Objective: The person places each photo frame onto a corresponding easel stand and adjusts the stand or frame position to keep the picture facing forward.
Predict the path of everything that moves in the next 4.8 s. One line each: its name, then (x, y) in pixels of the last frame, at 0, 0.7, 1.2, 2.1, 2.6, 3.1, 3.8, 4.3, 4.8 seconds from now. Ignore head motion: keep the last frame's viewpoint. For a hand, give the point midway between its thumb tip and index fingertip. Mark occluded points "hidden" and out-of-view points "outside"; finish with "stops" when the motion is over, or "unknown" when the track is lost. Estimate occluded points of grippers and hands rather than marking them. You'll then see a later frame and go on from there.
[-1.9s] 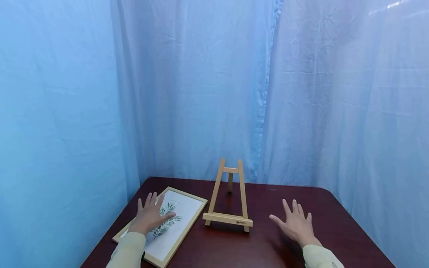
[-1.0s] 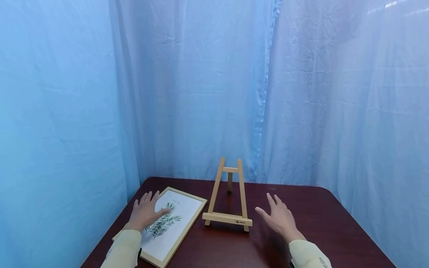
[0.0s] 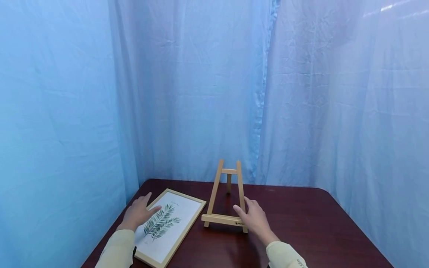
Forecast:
left hand: (159, 199) (155, 199) (151, 200) (144, 206) (142, 212) (140, 217) (139, 222) (138, 227) (137, 231)
right hand: (242, 199) (231, 204) (220, 208) (202, 224) (194, 229) (192, 231) stops

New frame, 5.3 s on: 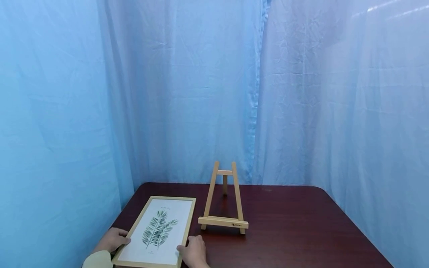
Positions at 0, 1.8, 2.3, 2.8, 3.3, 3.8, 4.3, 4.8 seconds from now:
wooden photo frame with green leaf print: (159, 229) (161, 222) (162, 213) (164, 200) (170, 191) (173, 184) (177, 179) (181, 175)
right hand: (187, 242) (190, 232) (191, 223) (195, 213) (201, 207) (205, 201) (210, 197) (215, 193)

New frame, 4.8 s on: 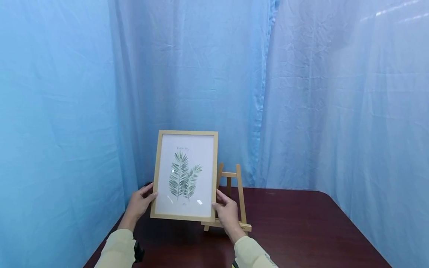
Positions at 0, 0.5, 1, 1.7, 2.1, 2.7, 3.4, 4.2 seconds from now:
wooden photo frame with green leaf print: (185, 176) (193, 172) (199, 171) (212, 171) (219, 172) (225, 173) (227, 176) (226, 180)
left hand: (160, 186) (167, 183) (174, 181) (185, 182) (192, 182) (199, 182) (202, 185) (202, 190)
right hand: (218, 195) (225, 193) (233, 191) (245, 192) (252, 194) (257, 195) (258, 197) (257, 201)

